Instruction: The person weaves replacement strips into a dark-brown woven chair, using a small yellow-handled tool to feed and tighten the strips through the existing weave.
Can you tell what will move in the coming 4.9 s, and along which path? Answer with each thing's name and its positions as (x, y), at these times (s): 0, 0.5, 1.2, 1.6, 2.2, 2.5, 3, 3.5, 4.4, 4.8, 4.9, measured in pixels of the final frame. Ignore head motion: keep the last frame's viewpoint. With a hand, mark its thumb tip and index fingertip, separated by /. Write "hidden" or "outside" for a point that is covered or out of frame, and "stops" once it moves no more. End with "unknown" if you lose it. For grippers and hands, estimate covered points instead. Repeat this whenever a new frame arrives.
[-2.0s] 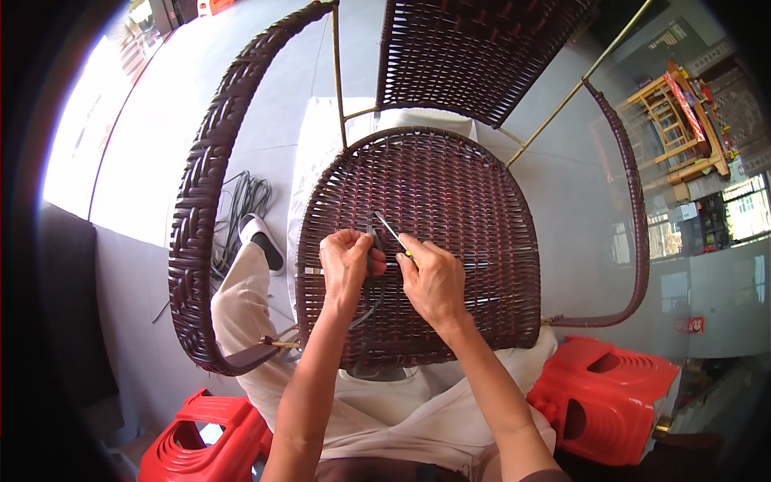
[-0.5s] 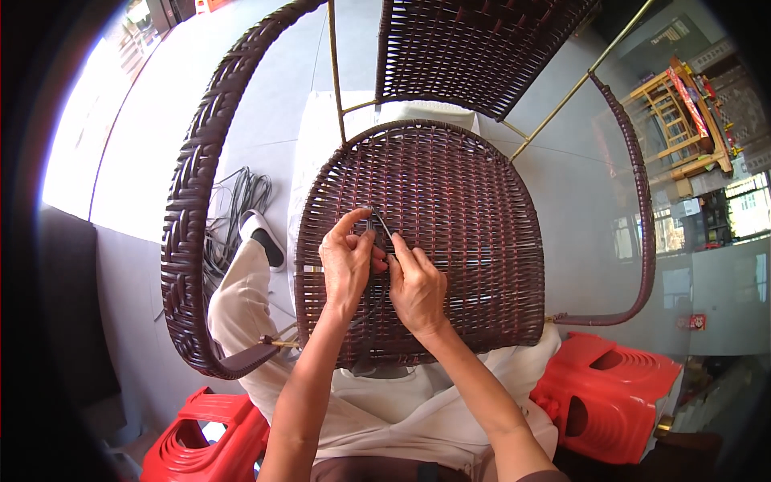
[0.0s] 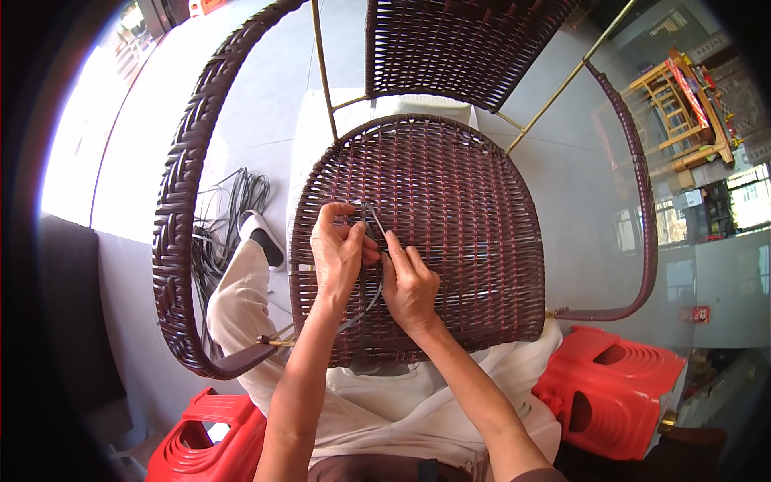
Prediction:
small yellow-handled weaving tool: (387, 239) (400, 234) (391, 225) (387, 232) (389, 233) (392, 237) (397, 220) (394, 224) stops
left hand: (362, 222)/(353, 210) (363, 222)/(355, 210) (365, 222)/(364, 203) (363, 224)/(363, 203) (364, 216)/(353, 205) (364, 216)/(354, 207) (362, 222)/(361, 193) (362, 222)/(362, 197) (361, 225)/(357, 195) (362, 218)/(351, 201) (363, 215)/(351, 200)
right hand: (388, 255)/(393, 233) (399, 245)/(401, 225) (390, 237)/(394, 227) (389, 247)/(392, 225) (392, 249)/(393, 226) (396, 249)/(398, 226) (397, 226)/(400, 222) (390, 231)/(393, 220) (391, 242)/(391, 219) (389, 243)/(391, 219) unknown

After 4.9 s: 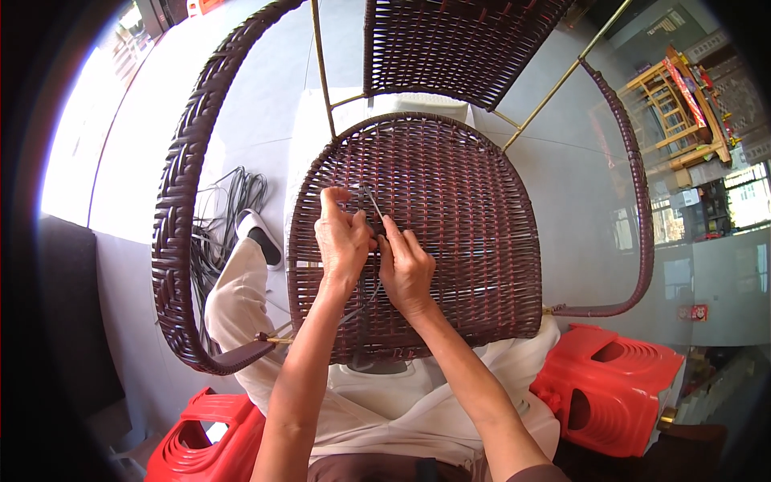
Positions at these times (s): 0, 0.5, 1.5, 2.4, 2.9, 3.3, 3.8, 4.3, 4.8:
small yellow-handled weaving tool: (386, 223) (396, 221) (372, 168) (392, 122) (409, 201) (406, 205) (392, 202) (383, 200) (384, 206)
long dark flat weaving strip: (369, 224) (368, 229) (369, 222) (362, 187) (360, 204) (353, 151) (339, 260) (340, 251) (357, 230)
left hand: (360, 212)/(348, 197) (360, 221)/(350, 200) (364, 225)/(351, 207) (366, 169)/(363, 164) (355, 169)/(357, 177) (336, 71)/(346, 84) (329, 235)/(337, 247) (338, 233)/(346, 250) (344, 197)/(349, 215)

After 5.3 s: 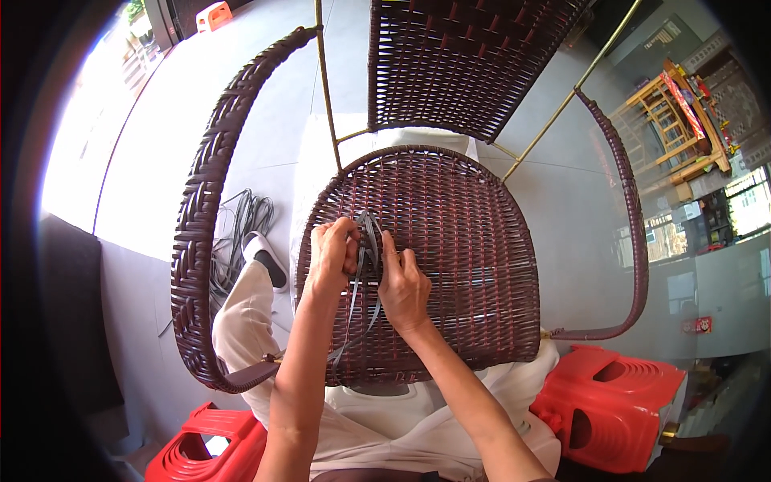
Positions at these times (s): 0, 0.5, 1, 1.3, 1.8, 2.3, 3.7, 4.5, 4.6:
long dark flat weaving strip: (360, 259) (357, 262) (358, 264) (359, 262) (360, 263) (360, 264) (364, 259) (374, 237) (373, 238)
right hand: (397, 262)/(390, 233) (395, 264)/(388, 233) (395, 264)/(388, 233) (395, 263)/(388, 233) (394, 263)/(388, 233) (395, 264)/(389, 234) (395, 267)/(388, 234) (396, 235)/(393, 228) (394, 236)/(391, 228)

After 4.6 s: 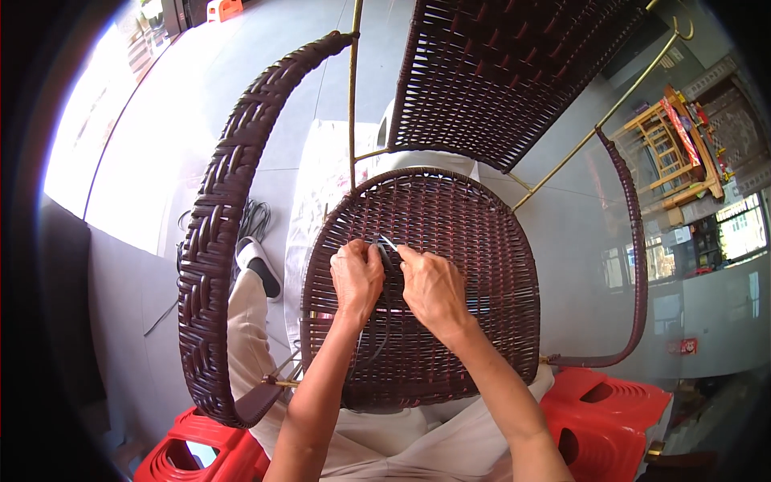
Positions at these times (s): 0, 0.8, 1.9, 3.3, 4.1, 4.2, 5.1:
left hand: (372, 245)/(370, 260) (375, 234)/(368, 249) (373, 241)/(371, 247) (367, 235)/(361, 226) (368, 246)/(374, 222) stops
right hand: (407, 261)/(403, 252) (406, 282)/(402, 254) (405, 274)/(402, 246) (403, 272)/(402, 246) (411, 244)/(406, 238) (407, 249)/(404, 240) (405, 259)/(405, 238)

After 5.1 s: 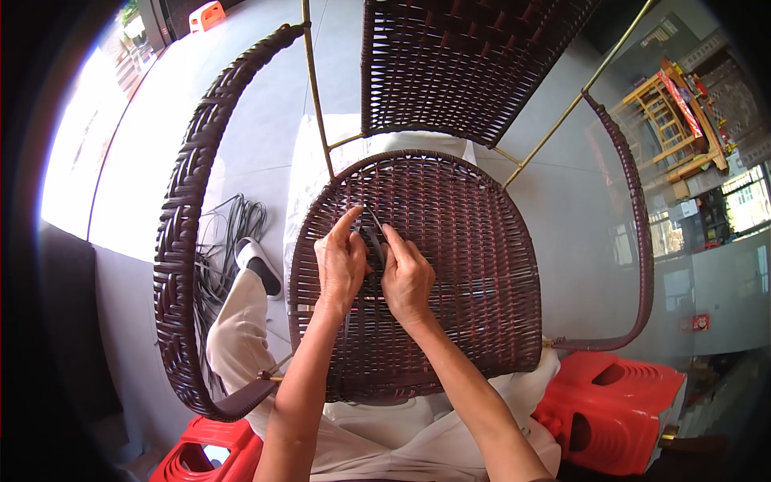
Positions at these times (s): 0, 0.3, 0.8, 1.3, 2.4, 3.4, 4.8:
small yellow-handled weaving tool: (384, 233) (382, 232) (382, 232) (383, 233) (377, 185) (404, 164) (417, 73)
long dark flat weaving strip: (375, 245) (371, 244) (370, 243) (372, 244) (368, 243) (358, 234) (364, 199)
left hand: (354, 238)/(360, 212) (350, 236)/(355, 206) (347, 236)/(351, 206) (351, 226)/(343, 206) (357, 233)/(342, 226) (345, 240)/(339, 224) (356, 228)/(351, 215)
right hand: (391, 246)/(389, 224) (387, 249)/(385, 227) (390, 248)/(386, 227) (390, 250)/(387, 228) (364, 197)/(370, 196) (391, 167)/(396, 168) (391, 83)/(397, 88)

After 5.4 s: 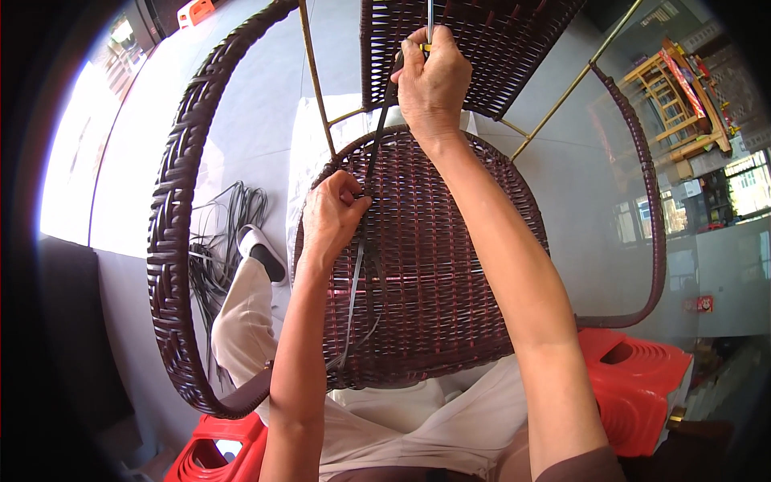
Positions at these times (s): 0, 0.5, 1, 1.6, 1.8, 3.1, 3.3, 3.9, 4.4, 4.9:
small yellow-handled weaving tool: (430, 36) (429, 35) (436, 53) (449, 222) (445, 222) (375, 183) (392, 202) (384, 243) (383, 237) (383, 256)
long dark flat weaving strip: (370, 172) (370, 178) (363, 166) (361, 166) (364, 160) (359, 294) (359, 296) (364, 275) (362, 278) (356, 270)
left hand: (366, 201)/(355, 195) (370, 217)/(358, 196) (367, 165)/(356, 167) (364, 137)/(359, 139) (359, 96)/(363, 100) (331, 349)/(348, 361) (336, 345)/(353, 358) (363, 199)/(372, 208) (363, 194)/(370, 202) (359, 194)/(363, 202)
right hand: (402, 41)/(409, 47) (406, 36)/(409, 41) (404, 60)/(408, 60) (430, 225)/(432, 222) (429, 224)/(431, 221) (357, 194)/(364, 198) (363, 210)/(369, 208) (364, 257)/(372, 254) (364, 245)/(367, 247) (365, 267)/(367, 267)

